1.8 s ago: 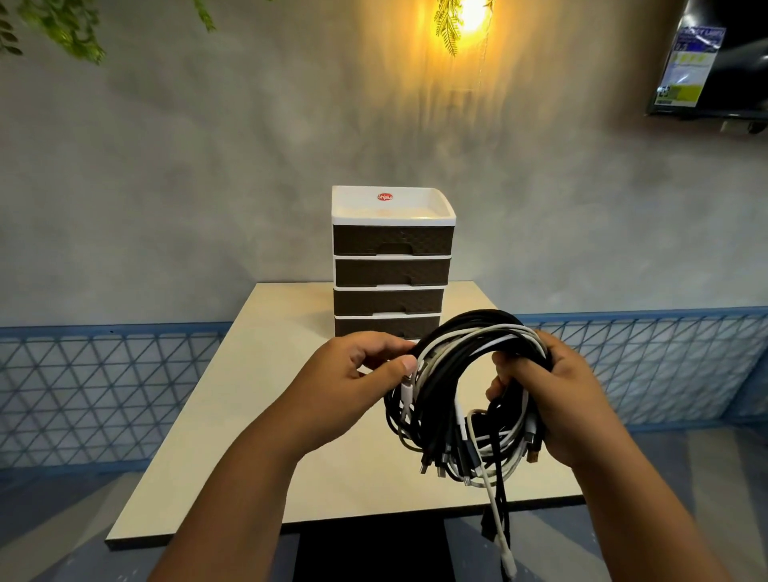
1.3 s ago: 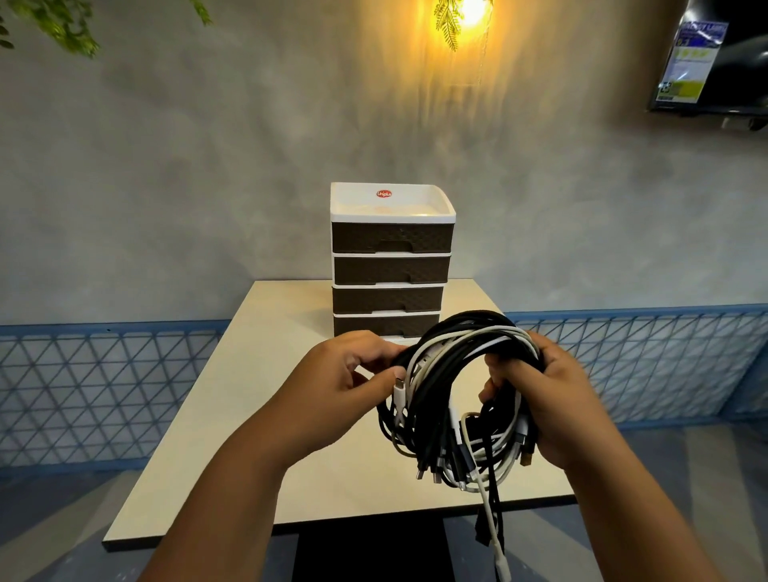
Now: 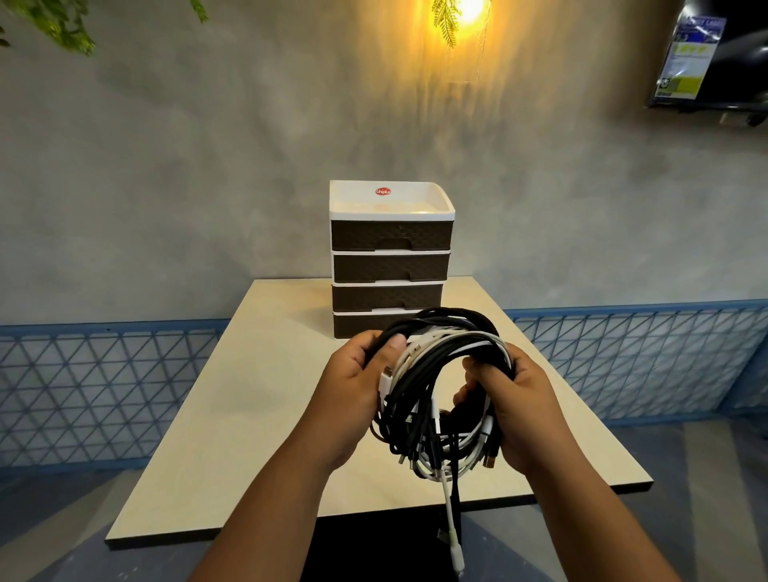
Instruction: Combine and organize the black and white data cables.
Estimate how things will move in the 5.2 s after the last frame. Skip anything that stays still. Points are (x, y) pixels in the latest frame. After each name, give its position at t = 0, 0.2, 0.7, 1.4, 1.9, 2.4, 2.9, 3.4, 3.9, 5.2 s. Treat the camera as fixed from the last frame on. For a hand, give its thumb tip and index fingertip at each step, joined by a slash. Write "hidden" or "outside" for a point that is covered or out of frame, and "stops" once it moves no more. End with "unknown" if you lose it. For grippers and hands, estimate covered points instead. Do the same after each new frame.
coiled bundle of black and white data cables: (442, 391) (439, 399) (435, 407) (425, 405) (391, 438) (382, 430) stops
left hand: (398, 335)/(416, 338) (403, 345)/(420, 343) (399, 351)/(425, 357) (394, 372)/(401, 370) (372, 423)/(373, 426) (363, 410)/(354, 424) (348, 400)/(343, 378) (365, 415)/(362, 392) (362, 389)/(365, 380) (354, 374)/(360, 378)
right hand: (468, 360)/(463, 356) (467, 366)/(464, 364) (459, 376)/(456, 374) (450, 390)/(452, 391) (409, 432)/(410, 431) (396, 415)/(410, 425) (412, 400)/(417, 394) (418, 404)/(417, 399) (407, 350)/(411, 350) (380, 383)/(376, 384)

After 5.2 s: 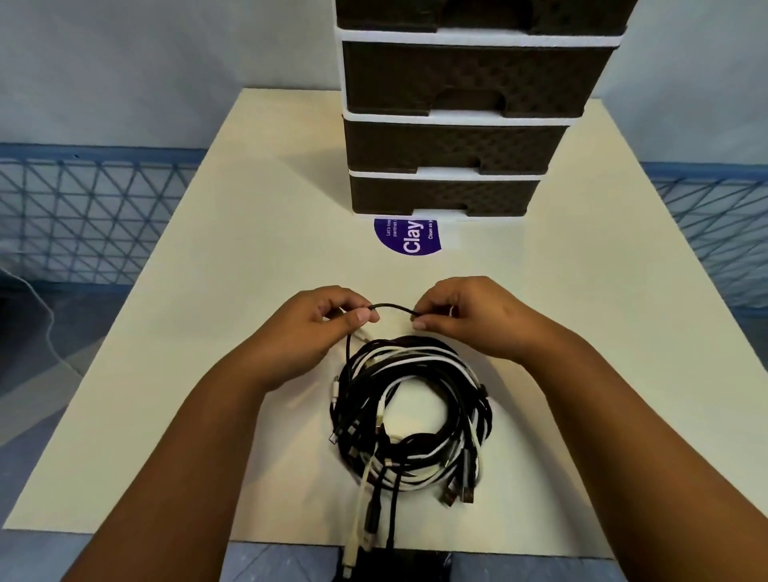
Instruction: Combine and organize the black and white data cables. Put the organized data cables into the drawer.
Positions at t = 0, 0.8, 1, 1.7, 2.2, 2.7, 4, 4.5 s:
coiled bundle of black and white data cables: (412, 410) (419, 411) (419, 410) (416, 406) (417, 403) (417, 401) (413, 404) (406, 395)
left hand: (370, 310)/(380, 317) (434, 360)/(437, 349) (431, 361)/(432, 352) (427, 358)/(429, 352) (424, 356)/(425, 312) (427, 353)/(437, 342) (432, 329)/(425, 306) (479, 23)/outside
right hand: (416, 322)/(409, 317) (438, 319)/(439, 323) (435, 327)/(442, 327) (427, 336)/(420, 335) (451, 346)/(447, 352) (469, 339)/(465, 347) (428, 341)/(444, 332) (459, 207)/(453, 219)

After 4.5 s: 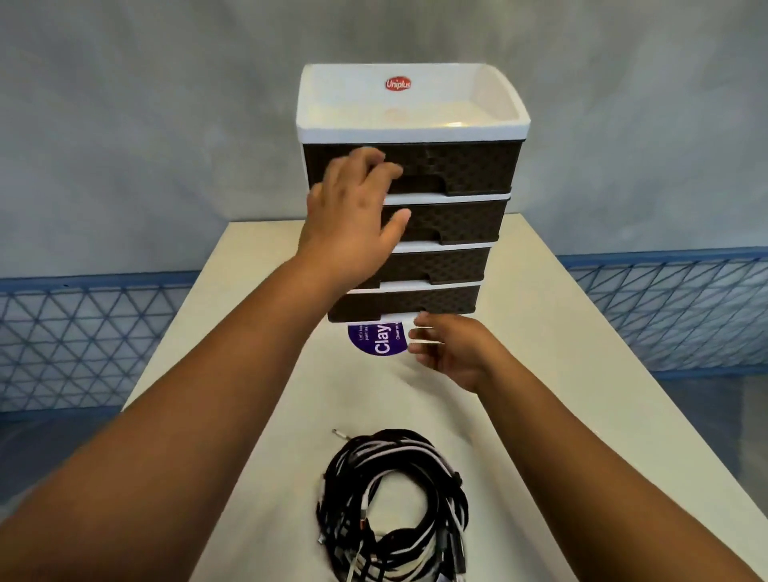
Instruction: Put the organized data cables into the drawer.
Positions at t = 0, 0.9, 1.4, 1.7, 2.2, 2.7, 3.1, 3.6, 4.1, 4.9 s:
coiled bundle of black and white data cables: (394, 505) (394, 505) (394, 505) (394, 505) (394, 505) (390, 492) (411, 477) (444, 290) (428, 288) (422, 275)
brown woven-pattern plastic drawer: (410, 266) (406, 270) (425, 322) stops
left hand: (407, 205)/(397, 164) (400, 143)/(397, 118) (402, 145)/(397, 119) (403, 157)/(394, 109) (361, 421)/(342, 407) (371, 485)/(336, 479) (388, 461)/(354, 451) (415, 265)/(366, 246) (406, 276)/(390, 287) (393, 261)/(371, 278)
right hand: (415, 317)/(413, 326) (405, 265)/(402, 268) (422, 317)/(417, 314) (430, 326)/(419, 326) (435, 460)/(451, 466) (430, 484)/(444, 486) (453, 474)/(451, 454) (482, 283)/(487, 271) (459, 275)/(460, 283) (491, 286)/(496, 283)

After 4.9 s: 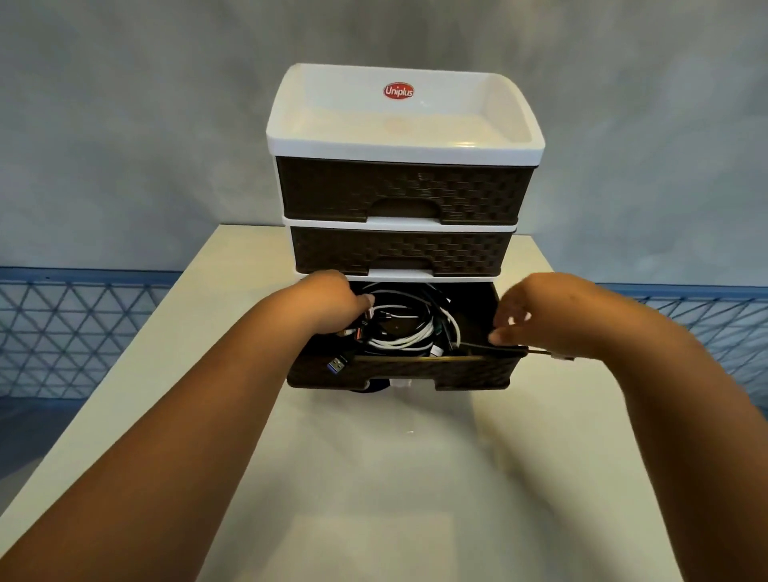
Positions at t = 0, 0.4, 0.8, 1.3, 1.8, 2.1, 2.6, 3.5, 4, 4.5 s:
coiled bundle of black and white data cables: (400, 322) (406, 324) (400, 324) (399, 300) (399, 300) (399, 300) (399, 300) hidden hidden hidden
brown woven-pattern plastic drawer: (403, 371) (403, 371) (403, 371) (403, 371) (400, 333) (399, 320) (402, 312) (397, 300) stops
left hand: (374, 292)/(349, 309) (357, 359)/(354, 340) (334, 331)/(338, 317) (314, 322)/(303, 291) (335, 329)/(290, 289) (363, 311)/(362, 271) (347, 300)/(343, 286) (357, 282)/(314, 255) (335, 276)/(309, 257) (324, 280)/(301, 263)
right hand: (485, 334)/(491, 328) (514, 329)/(510, 329) (469, 330)/(468, 321) (501, 322)/(501, 304) (479, 328)/(495, 307) (474, 311)/(502, 288) (472, 302)/(495, 276) (467, 292)/(480, 269) stops

